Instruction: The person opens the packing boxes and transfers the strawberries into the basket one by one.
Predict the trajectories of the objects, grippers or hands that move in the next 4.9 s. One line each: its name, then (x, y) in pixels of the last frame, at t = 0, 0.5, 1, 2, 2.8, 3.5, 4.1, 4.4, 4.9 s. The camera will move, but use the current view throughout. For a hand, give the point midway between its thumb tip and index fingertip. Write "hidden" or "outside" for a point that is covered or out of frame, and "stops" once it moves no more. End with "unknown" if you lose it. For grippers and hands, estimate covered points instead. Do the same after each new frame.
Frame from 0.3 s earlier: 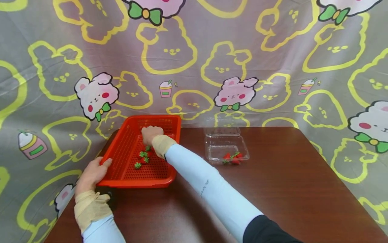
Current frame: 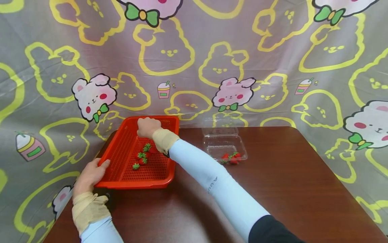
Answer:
red strawberry with green leaves: (225, 158) (225, 158) (225, 158) (225, 158) (224, 157) (219, 142) (211, 127) (204, 125) (182, 122)
right hand: (140, 132) (145, 119) (171, 106) (221, 138) (223, 158) (218, 144) (209, 129) (202, 126) (180, 123)

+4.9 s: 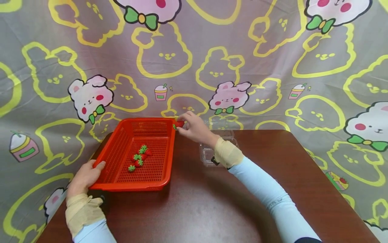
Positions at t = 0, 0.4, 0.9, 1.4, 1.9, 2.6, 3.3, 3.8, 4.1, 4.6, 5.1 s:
red strawberry with green leaves: (179, 124) (162, 121) (142, 124) (135, 141) hidden hidden (165, 153) stops
right hand: (177, 125) (159, 121) (139, 125) (137, 143) (140, 151) (137, 151) (141, 129) (158, 115) (171, 109) (208, 116) (224, 141)

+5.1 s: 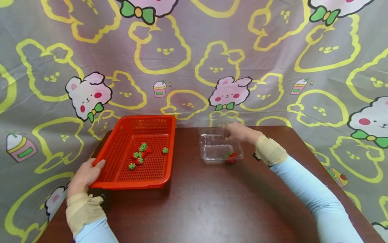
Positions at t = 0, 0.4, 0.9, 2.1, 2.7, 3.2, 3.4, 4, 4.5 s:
red strawberry with green leaves: (233, 155) (233, 155) (233, 155) (226, 142) (214, 132) (201, 125) (193, 124) (178, 121) (164, 125)
right hand: (224, 138) (229, 147) (231, 152) (224, 145) (211, 133) (198, 126) (191, 125) (173, 122) (160, 127)

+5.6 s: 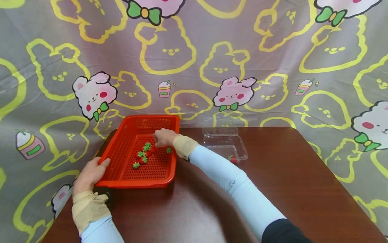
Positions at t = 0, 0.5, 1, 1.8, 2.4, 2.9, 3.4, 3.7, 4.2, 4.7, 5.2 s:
red strawberry with green leaves: (233, 160) (233, 160) (233, 160) (233, 160) (233, 160) (233, 160) (233, 160) (233, 160) (232, 159) (223, 147) (217, 135)
right hand: (157, 145) (158, 145) (158, 144) (172, 120) (205, 121) (221, 135) (232, 150) (230, 154) (231, 158) (221, 146) (214, 137)

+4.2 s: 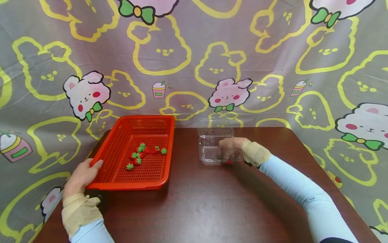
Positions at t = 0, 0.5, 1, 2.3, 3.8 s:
red strawberry with green leaves: (227, 160) (218, 148) (212, 136) (165, 130) (150, 150)
right hand: (226, 159) (216, 147) (209, 138) (161, 132) (154, 154)

